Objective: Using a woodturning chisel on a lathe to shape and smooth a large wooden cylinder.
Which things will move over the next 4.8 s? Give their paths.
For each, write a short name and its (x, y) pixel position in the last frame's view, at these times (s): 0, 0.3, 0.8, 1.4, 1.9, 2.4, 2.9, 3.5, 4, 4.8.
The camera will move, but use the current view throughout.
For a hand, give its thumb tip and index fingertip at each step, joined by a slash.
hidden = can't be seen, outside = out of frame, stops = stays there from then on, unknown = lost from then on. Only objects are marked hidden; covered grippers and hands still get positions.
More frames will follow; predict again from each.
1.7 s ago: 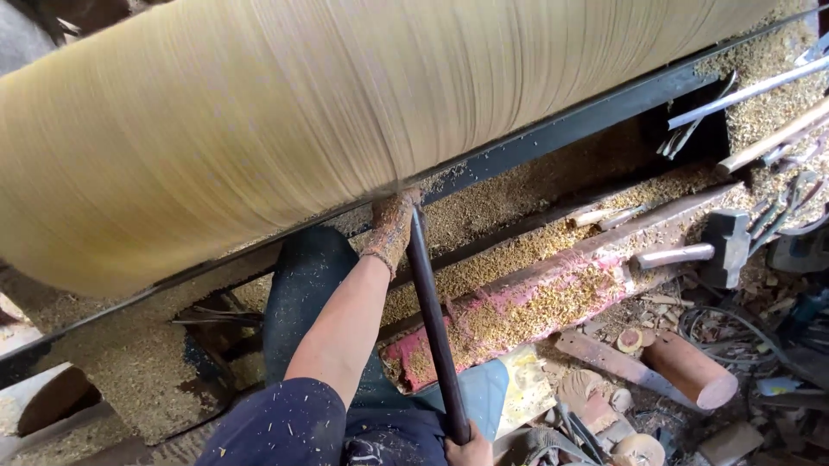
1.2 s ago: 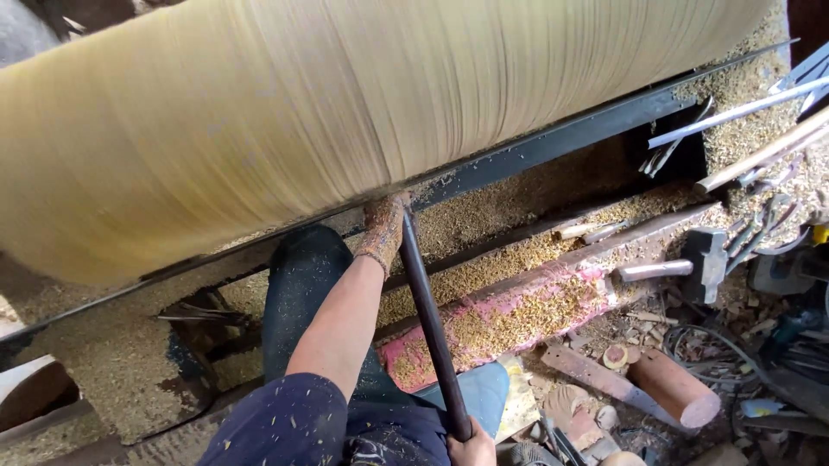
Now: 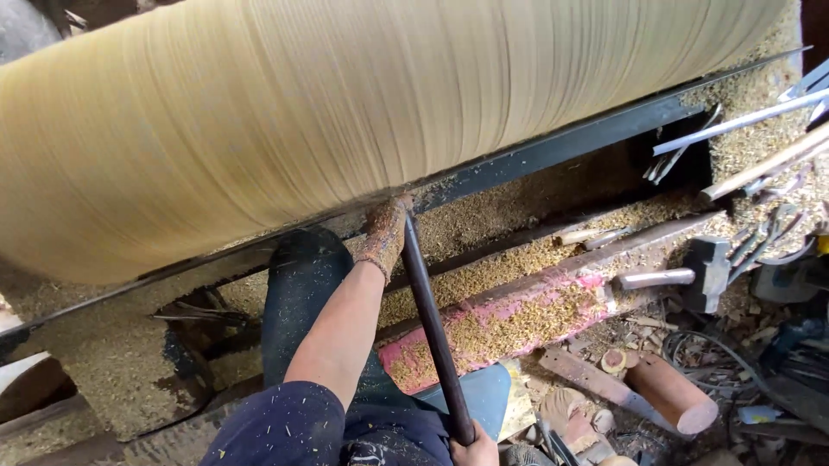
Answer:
long dark-handled woodturning chisel: (433, 326) (427, 332) (418, 332) (437, 327) (420, 334) (442, 323) (435, 330) (441, 326) (441, 327) (462, 318)
left hand: (412, 197)/(412, 212) (414, 202)/(412, 213) (413, 201)/(413, 213) (414, 203)/(413, 213) (421, 207)/(419, 212) (424, 196)/(424, 210) (423, 200)/(422, 213) (428, 197)/(427, 207) (425, 201)/(423, 210) (431, 194)/(436, 210)
right hand: (454, 441)/(458, 425) (442, 449)/(446, 430) (422, 449)/(427, 441) (460, 443)/(461, 425) (422, 450)/(427, 433) (463, 438)/(466, 428) (446, 446)/(453, 430) (454, 442)/(456, 427) (456, 445)/(460, 429) (491, 433)/(491, 418)

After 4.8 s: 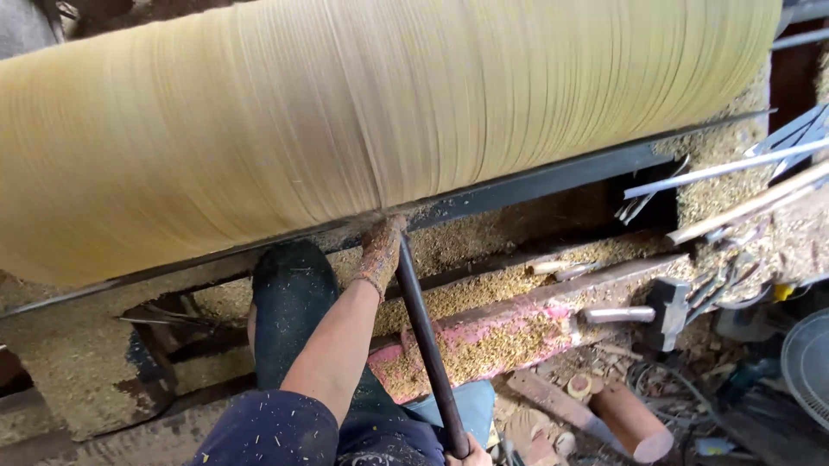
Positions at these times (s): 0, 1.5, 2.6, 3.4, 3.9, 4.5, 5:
long dark-handled woodturning chisel: (425, 339) (434, 339) (423, 341) (427, 348) (428, 340) (439, 346) (442, 345)
right hand: (445, 452)/(447, 437) (456, 446)/(459, 430) (434, 457)/(441, 440) (439, 455)/(444, 441) (442, 449)/(448, 434) (459, 453)/(465, 442) (464, 454)/(471, 452)

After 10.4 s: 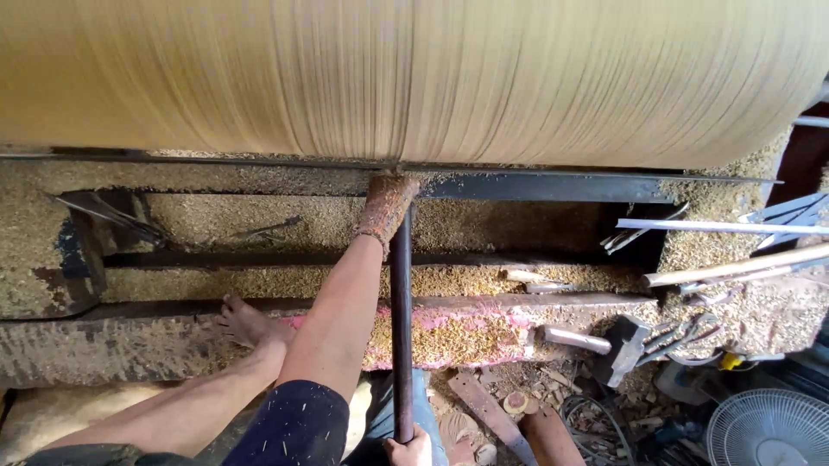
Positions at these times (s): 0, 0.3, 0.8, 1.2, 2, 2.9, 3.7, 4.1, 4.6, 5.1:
long dark-handled woodturning chisel: (402, 321) (403, 320) (402, 322) (404, 320) (406, 321) (406, 318) (410, 319) (410, 322) (408, 319) (419, 316)
left hand: (414, 186)/(411, 194) (417, 181)/(414, 183) (420, 186)/(418, 194) (417, 184)/(419, 187) (417, 183)/(413, 196) (418, 181)/(412, 192) (430, 180)/(423, 186) (427, 188)/(420, 194) (399, 173)/(417, 179) (420, 177)/(429, 181)
right hand: (387, 440)/(397, 438) (388, 441)/(399, 444) (386, 443)/(394, 439) (389, 442)/(397, 443) (394, 438)/(404, 439) (394, 435)/(402, 426) (395, 436)/(404, 435) (397, 438)/(405, 428) (391, 435)/(398, 435) (411, 429)/(420, 425)

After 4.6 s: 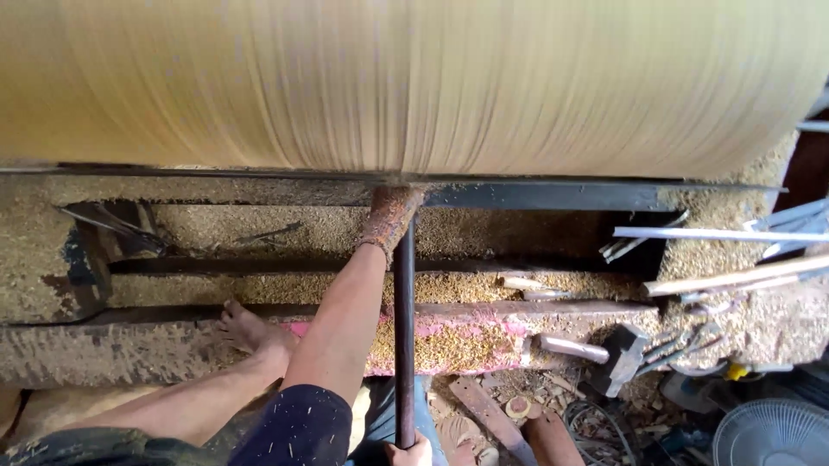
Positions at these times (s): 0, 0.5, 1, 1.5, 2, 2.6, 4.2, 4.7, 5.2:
left hand: (396, 183)/(413, 189) (412, 190)/(421, 194) (419, 198)/(416, 207) (418, 190)/(410, 217) (420, 199)/(418, 207) (423, 188)/(419, 196) (429, 195)/(428, 204) (428, 195)/(424, 209) (432, 199)/(427, 210)
right hand: (389, 443)/(395, 444) (408, 438)/(418, 434) (407, 439)/(415, 434) (393, 441)/(407, 433) (373, 453)/(385, 442) (397, 443)/(405, 443) (552, 419)/(539, 412) (375, 443)/(384, 421) (371, 444)/(381, 436)

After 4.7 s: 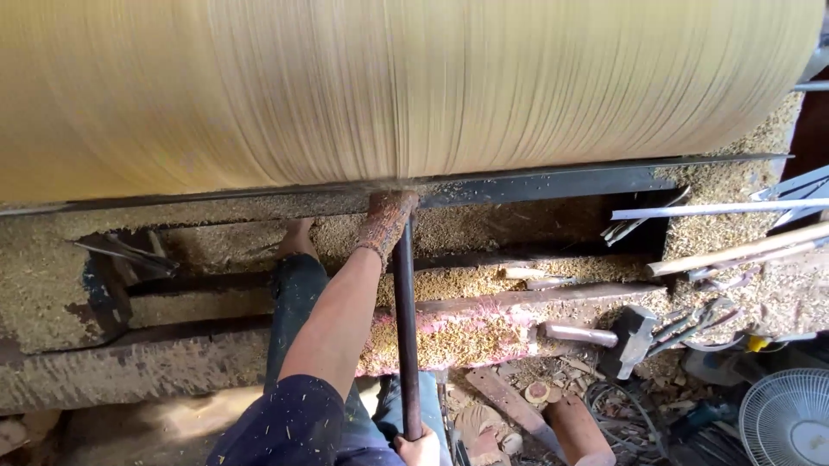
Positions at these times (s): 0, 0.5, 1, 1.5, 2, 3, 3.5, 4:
long dark-handled woodturning chisel: (405, 322) (403, 326) (411, 323) (414, 327) (406, 324) (402, 319) (422, 319) (405, 323)
right hand: (390, 439)/(398, 418) (386, 440)/(396, 432) (403, 438)/(410, 429) (405, 440)/(412, 434) (393, 436)/(400, 431) (381, 432)/(391, 423) unknown

